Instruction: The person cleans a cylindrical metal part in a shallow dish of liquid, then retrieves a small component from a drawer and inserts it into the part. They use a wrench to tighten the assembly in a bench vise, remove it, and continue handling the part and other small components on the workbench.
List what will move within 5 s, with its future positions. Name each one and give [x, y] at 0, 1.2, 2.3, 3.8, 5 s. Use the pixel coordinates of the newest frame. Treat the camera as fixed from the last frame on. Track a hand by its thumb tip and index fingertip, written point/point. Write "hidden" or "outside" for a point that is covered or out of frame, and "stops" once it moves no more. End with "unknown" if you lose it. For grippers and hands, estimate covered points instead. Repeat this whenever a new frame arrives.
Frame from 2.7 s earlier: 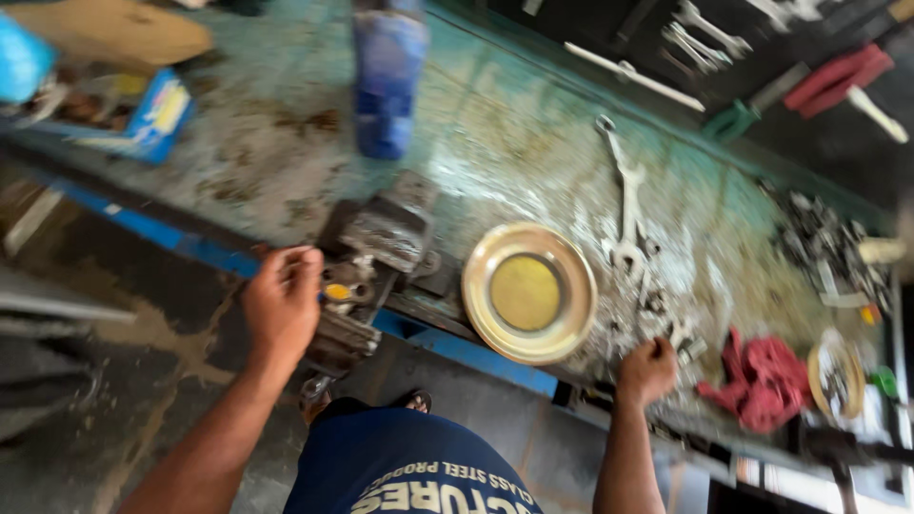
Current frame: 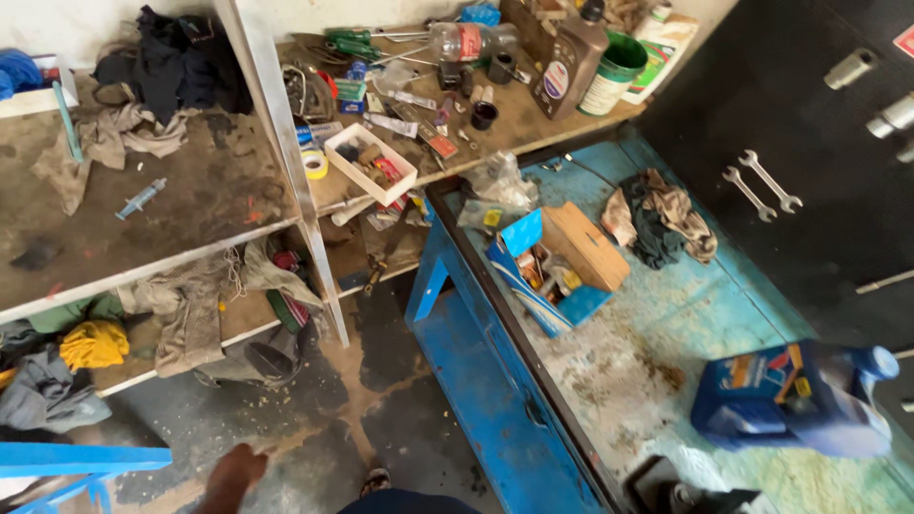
dark cylindrical metal part with flange: [467, 81] [467, 81] [478, 66] outside [582, 513]
left hand: [279, 446]/[257, 441] [302, 375]/[271, 386] [316, 331]/[302, 329] [552, 501]/outside [596, 460]/outside

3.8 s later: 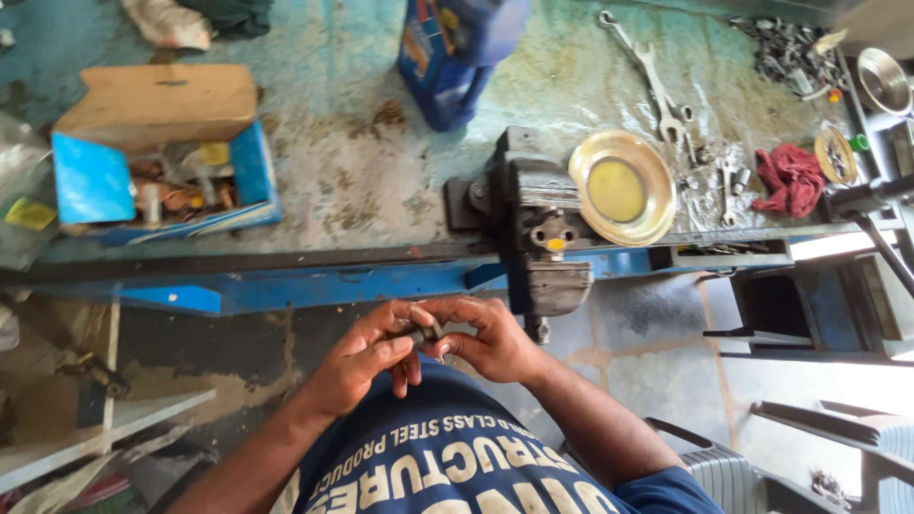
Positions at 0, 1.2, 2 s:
dark cylindrical metal part with flange: [417, 333] [423, 312] [387, 296]
left hand: [398, 339]/[413, 338] [379, 287]/[427, 308] [350, 287]/[388, 297]
right hand: [430, 355]/[418, 311] [431, 351]/[456, 267] [376, 336]/[389, 255]

